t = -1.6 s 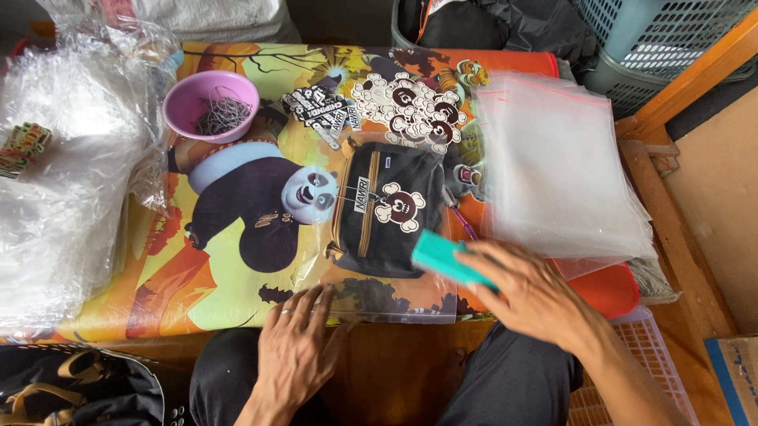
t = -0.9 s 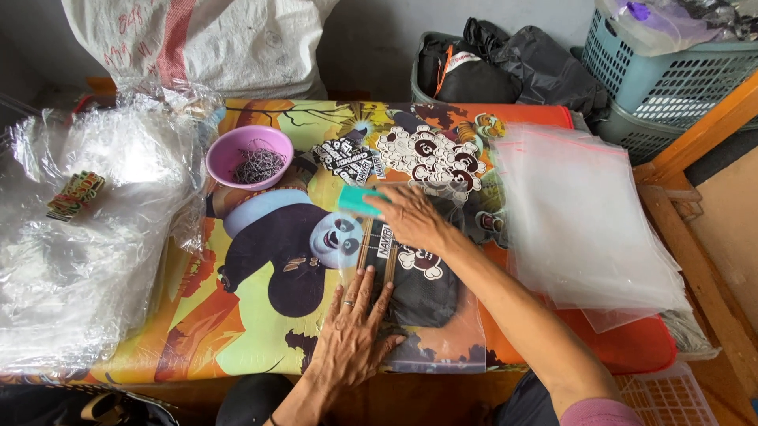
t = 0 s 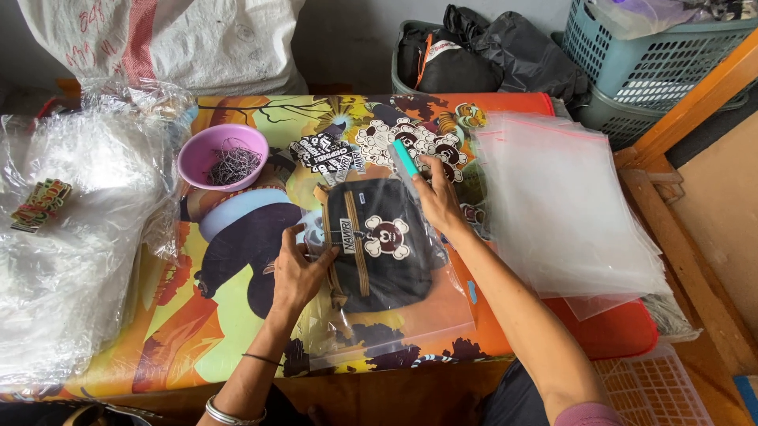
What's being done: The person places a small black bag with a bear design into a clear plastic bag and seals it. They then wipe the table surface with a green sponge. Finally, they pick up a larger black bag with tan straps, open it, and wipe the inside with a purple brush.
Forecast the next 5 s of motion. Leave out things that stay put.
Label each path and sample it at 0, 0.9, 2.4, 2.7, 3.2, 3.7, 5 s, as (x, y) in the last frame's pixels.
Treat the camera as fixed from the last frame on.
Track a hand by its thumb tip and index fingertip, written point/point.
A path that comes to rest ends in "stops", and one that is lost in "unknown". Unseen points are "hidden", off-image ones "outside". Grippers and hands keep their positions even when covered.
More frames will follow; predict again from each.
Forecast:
teal green sponge block: (406, 160) (425, 243) (372, 202) (392, 170) (395, 171) (456, 245) (461, 215)
left hand: (335, 253)/(304, 227) (365, 271)/(337, 225) (421, 357)/(420, 300) (418, 357)/(419, 300) (419, 357)/(418, 299) (404, 346)/(402, 285) (342, 318)/(307, 265)
right hand: (416, 178)/(419, 156) (435, 269)/(437, 246) (389, 228)/(385, 205) (395, 190)/(394, 172) (400, 191)/(400, 171) (465, 277)/(464, 251) (453, 258)/(477, 243)

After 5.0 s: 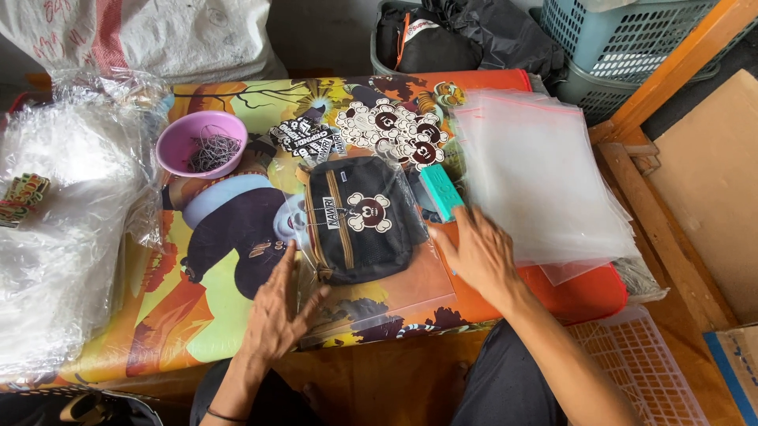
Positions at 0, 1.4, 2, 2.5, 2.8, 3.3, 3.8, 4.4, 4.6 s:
small black bear-tag bag in clear plastic sleeve: (361, 221) (371, 275) (391, 281) (385, 262) (364, 238) (386, 238) (603, 296) (702, 425) (662, 415)
left hand: (327, 289)/(292, 242) (286, 327)/(355, 306) (269, 326)/(332, 270) (242, 281)/(303, 257) (300, 248)/(301, 238) (329, 255)/(324, 234) (546, 275)/(547, 245) (659, 375)/(652, 356) (630, 376)/(625, 360)
right hand: (433, 229)/(456, 214) (430, 378)/(421, 329) (484, 364)/(475, 310) (508, 308)/(480, 262) (474, 233)/(446, 210) (509, 235)/(484, 213) outside/(735, 367) outside outside

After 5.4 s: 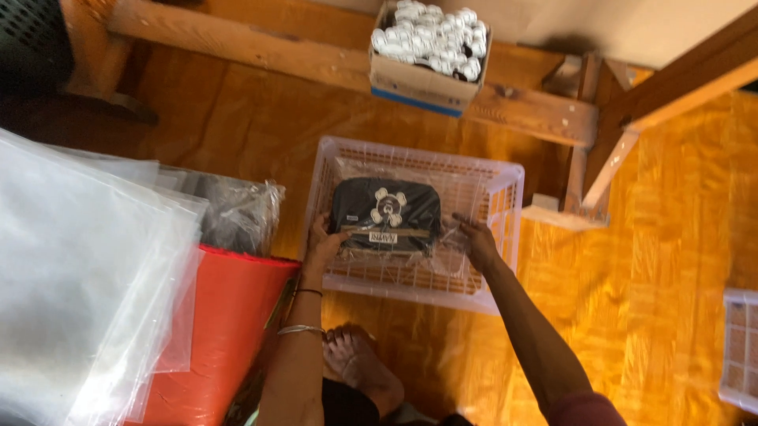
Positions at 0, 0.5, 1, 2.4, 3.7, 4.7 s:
small black bear-tag bag in clear plastic sleeve: (386, 218) (385, 213) (383, 210) (372, 209) stops
left hand: (351, 236)/(333, 214) (340, 239)/(326, 206) (359, 263)/(352, 232) (353, 270)/(344, 267) (373, 268)/(373, 272) outside
right hand: (459, 222)/(453, 213) (457, 224)/(457, 217) (421, 245)/(423, 219) (438, 280)/(415, 242) (423, 256)/(412, 237) outside

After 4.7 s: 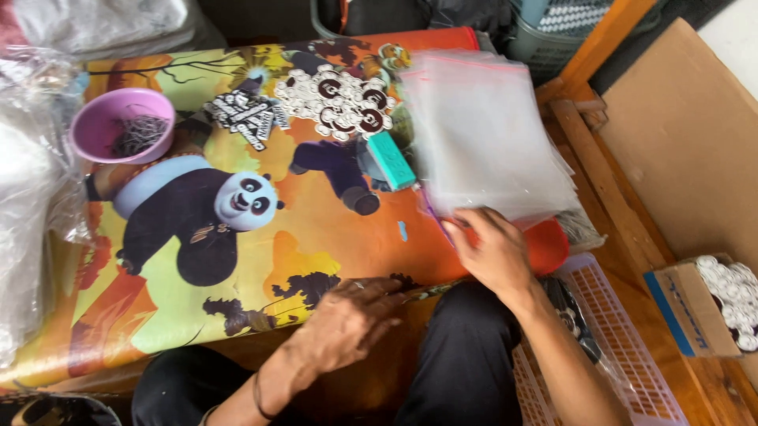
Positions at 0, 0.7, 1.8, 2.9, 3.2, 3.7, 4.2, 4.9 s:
teal green sponge block: (390, 161) (401, 154) (334, 154) (197, 330) (284, 197) (347, 196) (350, 197) (353, 195)
pile of black-and-white lettered tags: (245, 115) (245, 115) (245, 115) (245, 115) (245, 115) (241, 115) (240, 112) (219, 109)
left hand: (396, 320)/(403, 298) (283, 281)/(275, 256) (246, 316)/(239, 285) (102, 330)/(100, 303) (205, 289)/(188, 262) (264, 163)/(263, 152) (255, 142)/(249, 124) (263, 149)/(253, 127)
right hand: (452, 223)/(452, 212) (393, 173)/(408, 148) (338, 176)/(332, 147) (210, 322)/(188, 321) (295, 218)/(281, 200) (353, 209)/(342, 192) (282, 150)/(278, 131) (318, 179)/(311, 150)

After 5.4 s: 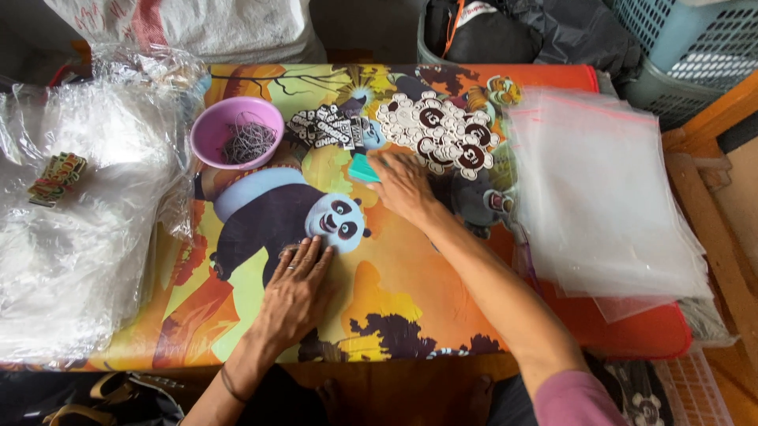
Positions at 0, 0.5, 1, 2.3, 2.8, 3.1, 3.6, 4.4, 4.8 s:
teal green sponge block: (368, 169) (396, 382) (447, 236) (377, 236) (440, 250) (480, 219) (496, 210) hidden hidden
left hand: (339, 280)/(332, 245) (329, 299)/(314, 256) (393, 336)/(386, 286) (402, 414)/(397, 388) (374, 388)/(373, 360) (363, 334)/(327, 288) (345, 365)/(320, 320) outside outside
right hand: (372, 188)/(368, 163) (415, 394)/(386, 359) (449, 257)/(448, 221) (378, 259)/(376, 228) (439, 276)/(440, 244) (473, 239)/(488, 225) (463, 236)/(486, 220) outside outside

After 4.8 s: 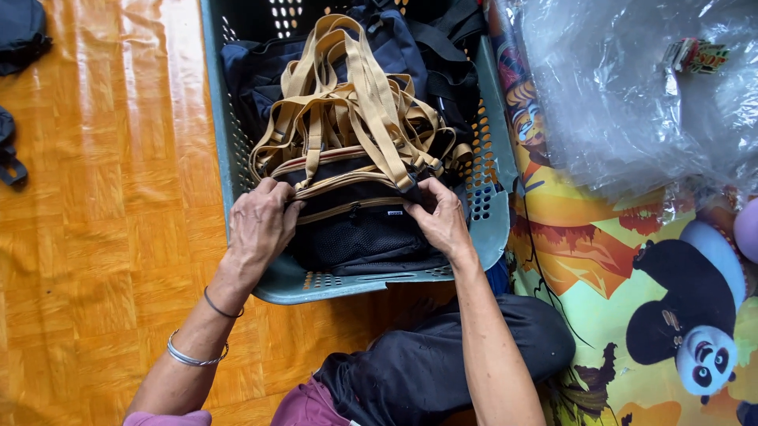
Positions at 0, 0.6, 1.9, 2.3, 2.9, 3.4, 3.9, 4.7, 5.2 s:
black mesh-pocket bag with tan straps: (355, 225) (387, 226) outside outside outside (660, 422) (679, 407) (678, 409) (667, 416)
left hand: (301, 205)/(292, 196) (319, 203)/(305, 168) outside outside (619, 410)/(665, 409) (662, 396)/(689, 359) (685, 395)/(732, 367) (677, 384)/(730, 383) (657, 420)/(687, 412)
right hand: (401, 204)/(407, 189) (476, 188)/(479, 173) outside outside outside outside outside outside outside

